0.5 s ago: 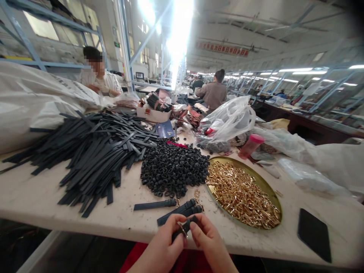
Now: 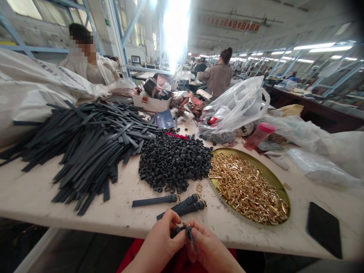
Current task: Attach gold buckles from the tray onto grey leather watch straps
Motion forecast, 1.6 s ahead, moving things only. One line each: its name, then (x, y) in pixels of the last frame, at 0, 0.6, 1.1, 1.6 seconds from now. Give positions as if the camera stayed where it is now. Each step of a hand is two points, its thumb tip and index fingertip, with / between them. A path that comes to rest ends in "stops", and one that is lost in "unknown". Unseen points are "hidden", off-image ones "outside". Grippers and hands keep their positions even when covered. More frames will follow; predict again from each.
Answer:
grey leather strap with gold buckle: (181, 231) (189, 246) outside (176, 204)
grey leather strap with gold buckle: (155, 201) (155, 201) (155, 201) (162, 199)
bunch of buckled grey straps: (182, 207) (182, 207) (182, 207) (177, 213)
small dark keeper loop: (193, 233) (193, 245) hidden hidden
left hand: (184, 230)/(180, 226) (193, 258)/(193, 248) outside/(200, 268) (156, 202)/(161, 202)
right hand: (190, 229)/(185, 234) (196, 242)/(195, 236) (201, 269)/(192, 268) (198, 203)/(196, 201)

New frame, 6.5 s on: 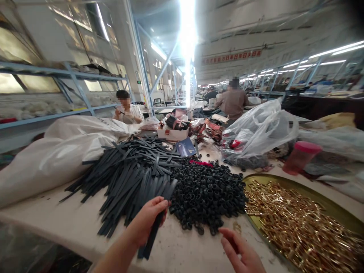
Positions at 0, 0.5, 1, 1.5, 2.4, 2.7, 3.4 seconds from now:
grey leather strap: (156, 224) outside outside outside (213, 268) (216, 260) (209, 250)
small dark keeper loop: hidden hidden hidden hidden (235, 231) (231, 247) (223, 239)
left hand: (168, 202)/(168, 209) outside outside outside (218, 270)/(220, 270) (221, 260)/(223, 272) (211, 247)/(216, 257)
right hand: (218, 238)/(214, 230) (224, 237)/(229, 249) (232, 254)/(229, 265) (246, 237)/(241, 234) (234, 238)/(236, 240) (237, 247)/(236, 249) (225, 240)/(218, 238)

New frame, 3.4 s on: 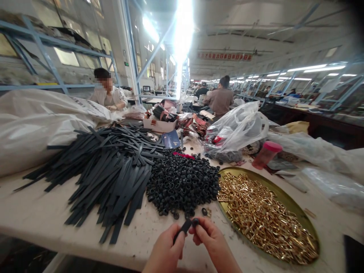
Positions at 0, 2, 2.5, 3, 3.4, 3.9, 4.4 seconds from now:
grey leather strap: (180, 234) hidden hidden (189, 242) (189, 233) (188, 236) (190, 261)
gold buckle: (209, 213) (209, 213) (209, 213) (204, 225) (199, 240) (194, 242) (194, 251)
right hand: (195, 224)/(191, 222) (214, 220)/(210, 218) (214, 214)/(211, 213) (214, 212)/(209, 213) (201, 254)/(197, 251) (201, 241)/(198, 237) (197, 252)/(197, 254)

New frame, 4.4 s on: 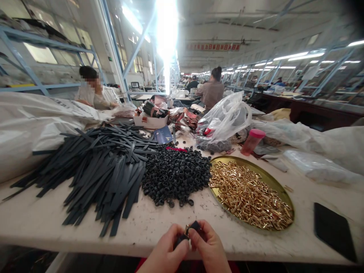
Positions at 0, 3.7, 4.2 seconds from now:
grey leather strap: (183, 238) (182, 232) (189, 260)
gold buckle: (187, 231) (197, 222) (204, 251)
right hand: (188, 229)/(189, 232) (188, 223)/(190, 221) (194, 254)/(194, 257)

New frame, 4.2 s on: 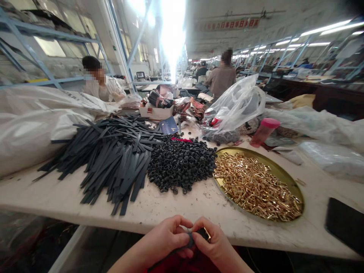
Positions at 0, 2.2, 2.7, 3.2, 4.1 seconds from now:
grey leather strap: (188, 240) (190, 212) stops
grey leather strap: hidden (143, 199) (162, 202) (182, 205) (187, 240)
left hand: (193, 240)/(194, 230) (145, 190)/(151, 182) unknown
right hand: (194, 235)/(194, 238) (210, 191)/(207, 188) (205, 178)/(198, 175) (202, 183)/(201, 180) (201, 208)/(201, 214)

